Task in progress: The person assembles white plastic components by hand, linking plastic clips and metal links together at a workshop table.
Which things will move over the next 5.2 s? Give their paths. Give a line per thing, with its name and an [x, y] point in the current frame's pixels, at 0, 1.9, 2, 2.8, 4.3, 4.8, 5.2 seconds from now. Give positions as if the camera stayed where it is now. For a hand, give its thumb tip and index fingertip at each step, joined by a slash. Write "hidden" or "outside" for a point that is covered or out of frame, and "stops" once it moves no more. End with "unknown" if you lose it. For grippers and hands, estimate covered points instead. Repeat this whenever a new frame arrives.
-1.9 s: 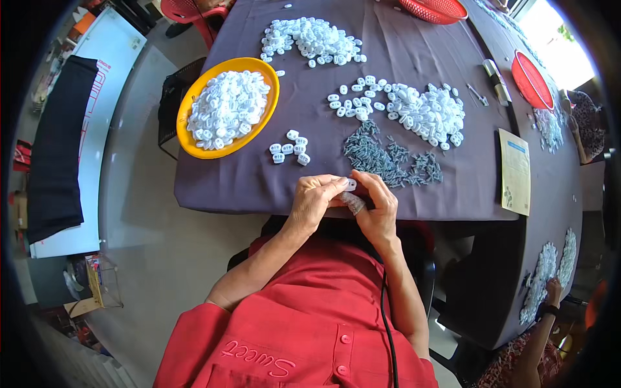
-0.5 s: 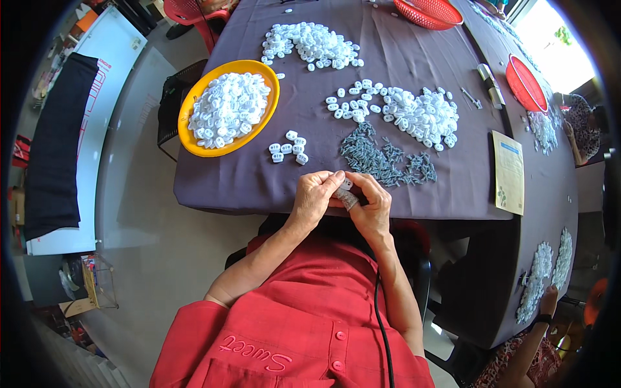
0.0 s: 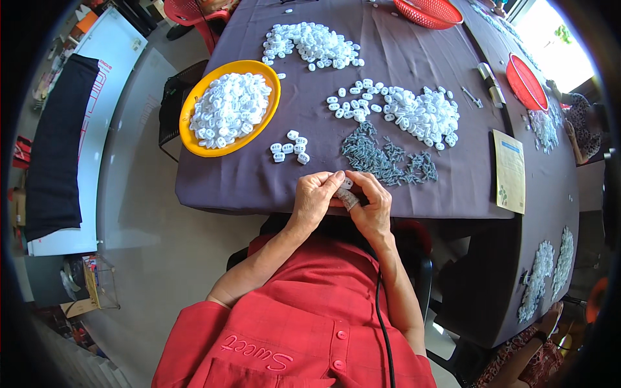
white plastic clip assembly: [346, 183] [322, 170] [322, 170] [321, 171] [311, 146] stops
left hand: [340, 172]/[347, 181] [316, 160]/[325, 169] [316, 161]/[325, 168] [315, 161]/[322, 170] [380, 140]/[381, 136] [382, 138]/[378, 140] [383, 139]/[381, 135]
right hand: [346, 193]/[349, 173] [352, 190]/[349, 175] [352, 190]/[349, 176] [337, 200]/[337, 183] [435, 178]/[439, 163] [436, 176]/[438, 159] [428, 171]/[429, 161]

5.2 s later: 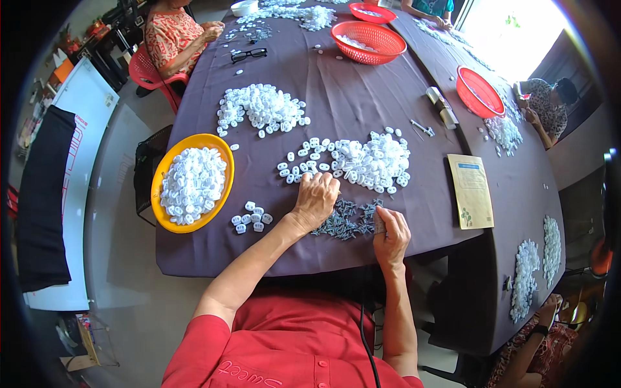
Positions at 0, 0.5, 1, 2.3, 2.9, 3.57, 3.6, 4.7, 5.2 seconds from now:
left hand: [336, 192]/[334, 190] [336, 187]/[333, 188] [339, 194]/[334, 197] [348, 196]/[342, 209] [325, 176]/[329, 171] [324, 151]/[323, 144] [324, 150]/[323, 143] [314, 217]/[317, 212] [326, 224]/[328, 221]
right hand: [382, 215]/[381, 207] [364, 215]/[364, 204] [351, 208]/[346, 196] [356, 210]/[354, 202] [409, 203]/[406, 193] [407, 200]/[405, 192] [407, 201]/[404, 192] [371, 212]/[369, 206] [337, 228]/[335, 220]

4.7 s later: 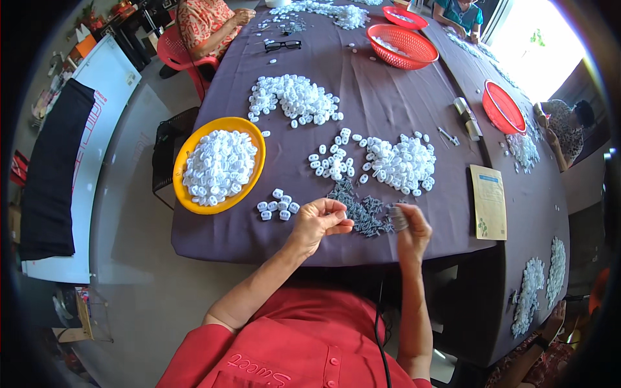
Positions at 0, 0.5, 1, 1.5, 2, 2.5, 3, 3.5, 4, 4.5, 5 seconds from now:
white oval plastic clip base: [345, 215] [356, 222] [347, 221] [349, 222] [351, 224] [348, 226] [345, 229] [339, 227] [341, 223] [345, 228] [346, 235]
left hand: [342, 211]/[345, 207] [354, 219]/[356, 216] [345, 223]/[346, 221] [345, 222]/[346, 220] [348, 224]/[348, 223] [346, 227]/[346, 229] [343, 230]/[345, 232] [337, 228]/[339, 230] [339, 224]/[342, 225] [344, 230]/[347, 230] [345, 236]/[346, 237]
right hand: [397, 212]/[396, 206] [364, 224]/[363, 216] [357, 230]/[355, 221] [357, 232]/[357, 226] [358, 233]/[359, 227] [355, 235]/[355, 230] [352, 235]/[352, 230] [353, 238]/[351, 228] [352, 234]/[351, 227] [354, 236]/[354, 231] [352, 243]/[350, 239]

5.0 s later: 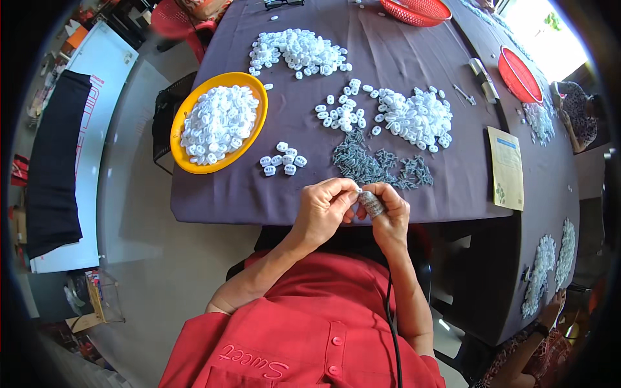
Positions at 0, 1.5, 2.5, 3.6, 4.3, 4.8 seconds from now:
white oval plastic clip base: [359, 191] [360, 192] [351, 185] [352, 198] [342, 181] [344, 180]
left hand: [357, 192]/[358, 193] [356, 193]/[358, 192] [347, 189]/[349, 188] [351, 201]/[352, 202] [340, 181]/[341, 184] [338, 177]/[343, 183]
right hand: [365, 200]/[362, 195] [368, 199]/[369, 195] [359, 197]/[355, 190] [359, 198]/[357, 198] [394, 142]/[379, 128] [385, 126]/[378, 119]

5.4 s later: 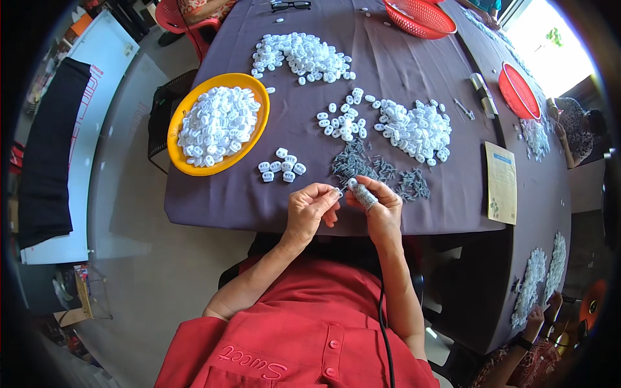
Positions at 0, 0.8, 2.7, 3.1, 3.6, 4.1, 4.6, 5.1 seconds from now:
white oval plastic clip cap: [352, 182] [348, 186] [342, 196] [342, 198] [338, 198] [335, 200] stops
right hand: [360, 188]/[357, 177] [356, 192]/[352, 182] [340, 200]/[340, 185] [337, 204]/[338, 187] [342, 206]/[337, 189] [341, 207]/[335, 192] [338, 204]/[333, 190] [340, 209]/[339, 186]

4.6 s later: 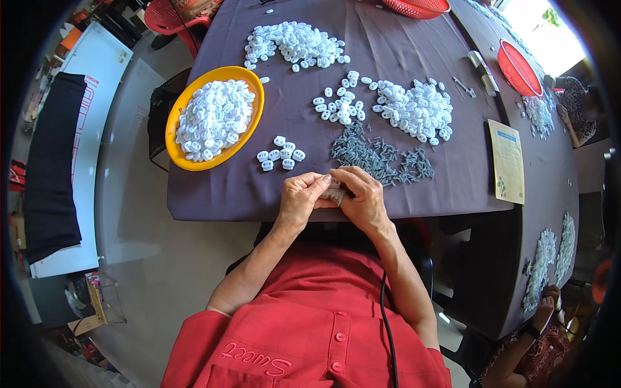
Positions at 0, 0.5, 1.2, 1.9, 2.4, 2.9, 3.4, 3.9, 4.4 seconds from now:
white oval plastic clip base: [334, 182] [335, 181] hidden hidden hidden hidden hidden [280, 165] [280, 165]
white oval plastic clip cap: [335, 183] [336, 181] hidden hidden hidden hidden hidden [280, 165] [280, 165]
white oval plastic clip base: hidden hidden hidden hidden hidden hidden hidden [351, 142] [358, 160]
left hand: [326, 175]/[335, 180] [326, 174]/[334, 178] [304, 157]/[297, 152] [337, 118]/[337, 112] [349, 80]/[348, 80] [378, 96]/[380, 94] [375, 91]/[379, 89] [347, 135]/[350, 140] [354, 156]/[360, 158]
right hand: [341, 189]/[335, 174] [344, 194]/[340, 169] [342, 191]/[340, 174] [336, 191]/[336, 176] [338, 196]/[335, 178] [336, 203]/[333, 181] [333, 196]/[334, 178] [343, 192]/[341, 179] [365, 168]/[363, 156]

